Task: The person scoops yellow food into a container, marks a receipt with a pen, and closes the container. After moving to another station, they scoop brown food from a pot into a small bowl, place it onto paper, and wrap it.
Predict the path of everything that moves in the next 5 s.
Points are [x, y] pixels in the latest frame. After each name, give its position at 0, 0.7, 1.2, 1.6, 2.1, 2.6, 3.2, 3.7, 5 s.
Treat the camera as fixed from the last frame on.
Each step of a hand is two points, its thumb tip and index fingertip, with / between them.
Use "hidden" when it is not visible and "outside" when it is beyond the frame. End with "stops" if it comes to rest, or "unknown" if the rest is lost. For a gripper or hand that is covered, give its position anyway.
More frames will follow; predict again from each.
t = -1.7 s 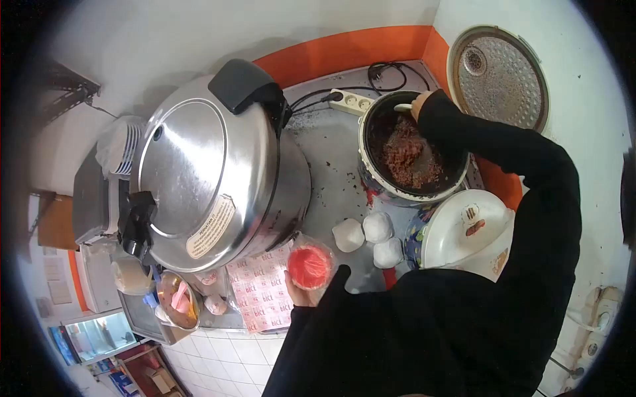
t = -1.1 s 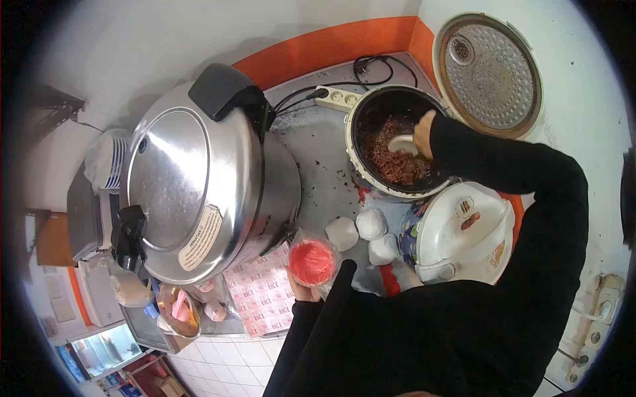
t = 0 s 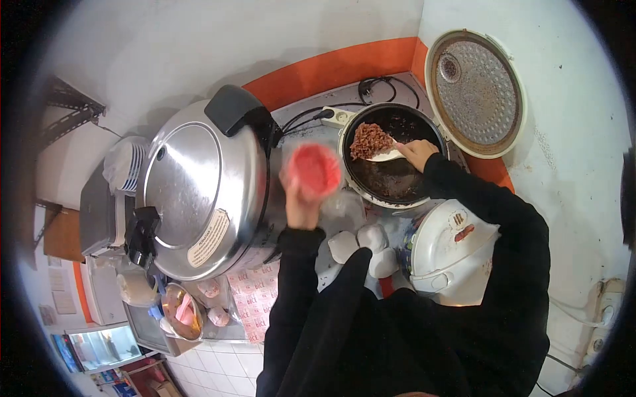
small red bowl lined with plastic: [313, 171] [345, 176] [354, 202] [360, 221] [359, 225] [362, 223] [360, 152] [357, 160] [344, 169]
white rice paddle: [386, 156] [405, 120] [381, 124] [390, 123] [415, 177] [379, 160] [393, 137] [396, 116] [389, 155]
left hand: [297, 178]/[300, 161] [319, 182]/[335, 163] unknown
right hand: [398, 146]/[407, 155] [417, 124]/[424, 124] [395, 141]/[396, 136] [403, 137]/[404, 134] [425, 172]/[427, 165] [386, 157]/[391, 162] [411, 156]/[412, 147] [424, 139]/[416, 119] [406, 157]/[409, 153]

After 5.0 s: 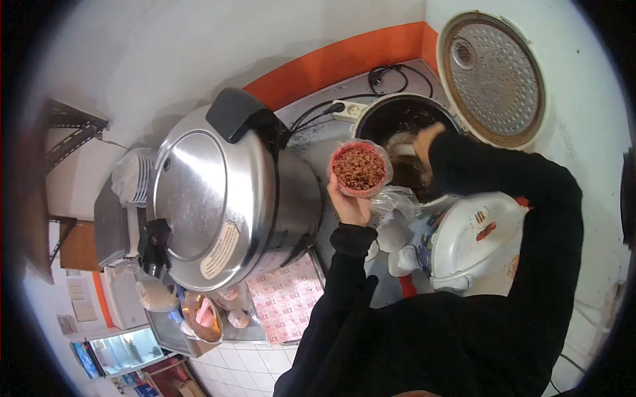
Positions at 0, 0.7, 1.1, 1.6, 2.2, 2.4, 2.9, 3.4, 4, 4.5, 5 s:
small red bowl lined with plastic: [359, 169] [349, 167] [355, 166] [335, 171] [386, 157] [364, 154] [341, 151] [343, 166] [332, 240] [331, 238] [361, 192]
white rice paddle: [405, 150] [440, 158] [417, 179] [395, 150] [402, 150] [420, 106] [403, 144] [422, 145] [429, 154] [393, 163] [390, 163]
left hand: [330, 176]/[345, 157] [322, 174]/[336, 156] [326, 172]/[340, 154] [302, 184]/[316, 159] [358, 150]/[370, 134] [327, 159]/[346, 140] [311, 161]/[326, 144] [307, 174]/[328, 154] [303, 244]/[319, 228] [301, 246]/[316, 227] [326, 199]/[346, 175]
right hand: [424, 151]/[426, 147] [448, 153]/[449, 148] [423, 170]/[433, 167] [407, 146]/[417, 161] [428, 178]/[430, 169] [448, 129]/[452, 128] [420, 148]/[424, 145] [438, 146]/[440, 139] [441, 147]/[446, 145] [405, 160]/[416, 160] [417, 184]/[427, 172]

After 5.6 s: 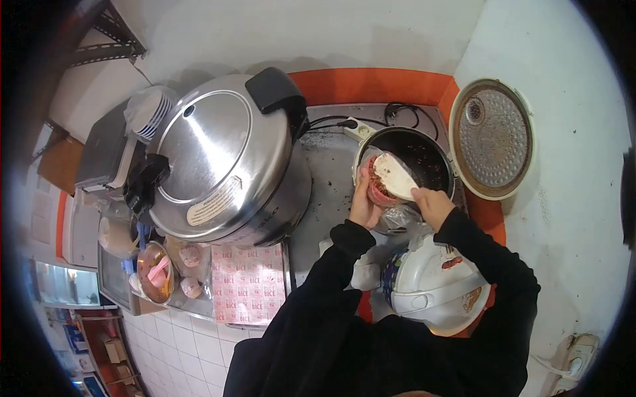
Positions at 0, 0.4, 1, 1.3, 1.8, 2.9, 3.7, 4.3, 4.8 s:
small red bowl lined with plastic: [382, 184] [374, 178] [367, 265] [266, 303] [243, 278] [320, 233] stops
white rice paddle: [399, 181] [416, 167] [405, 189] stops
left hand: [360, 169]/[380, 158] [343, 172]/[369, 162] [294, 299]/[298, 267] [244, 320]/[240, 308] [245, 321]/[245, 313] [223, 318]/[222, 317] [223, 322]/[219, 317] [222, 318]/[221, 314] [218, 312]/[218, 310]
right hand: [414, 190]/[420, 202] [429, 172]/[434, 187] [373, 276]/[359, 261] [263, 307]/[255, 290] [235, 288]/[233, 272] [284, 300]/[284, 291] [268, 323]/[263, 314] [285, 322]/[280, 315] [284, 320]/[284, 315]

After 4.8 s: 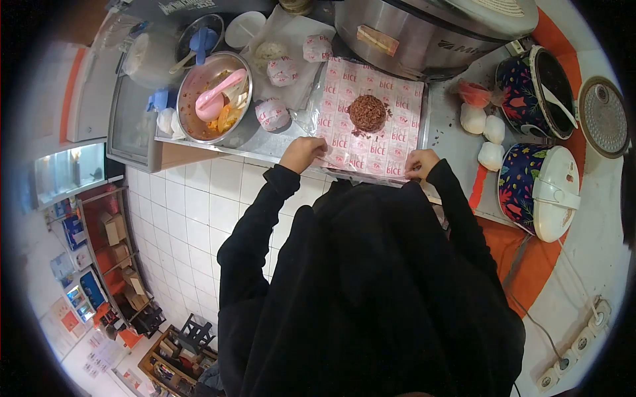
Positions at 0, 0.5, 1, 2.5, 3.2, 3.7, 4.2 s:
pink printed wrapping paper sheet: [369, 119] [370, 120] [370, 123] [370, 139] stops
left hand: [320, 152]/[322, 148] [322, 157]/[322, 149] [334, 144]/[331, 136] [373, 152]/[376, 133] [349, 141]/[350, 128] [349, 121]/[348, 115] [349, 147]/[354, 137]
right hand: [409, 176]/[409, 171] [401, 176]/[403, 166] [415, 150]/[410, 143] [379, 107]/[374, 88] [383, 152]/[377, 145] [392, 139]/[397, 118] [394, 144]/[390, 135]

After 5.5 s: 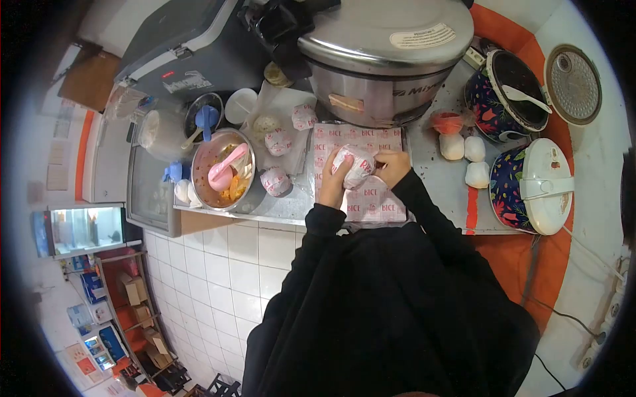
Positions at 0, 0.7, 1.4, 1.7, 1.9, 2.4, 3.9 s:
small red bowl lined with plastic: [447, 123] [433, 127] [378, 164] stops
white rice paddle: [524, 97] [524, 97] [520, 97] [488, 119] [411, 149] [406, 155] [406, 155]
pink printed wrapping paper sheet: [354, 166] [347, 179] stops
left hand: [350, 159]/[349, 147] [343, 172]/[324, 165] [331, 175]/[324, 173] [333, 172]/[328, 170] [335, 173]/[330, 172] [322, 181]/[320, 180] [322, 176]/[322, 174]
right hand: [371, 174]/[370, 162] [426, 137]/[428, 131] [537, 98]/[536, 97] [509, 135]/[508, 127] [432, 157]/[431, 148] [531, 118]/[537, 128] [528, 112]/[528, 116]

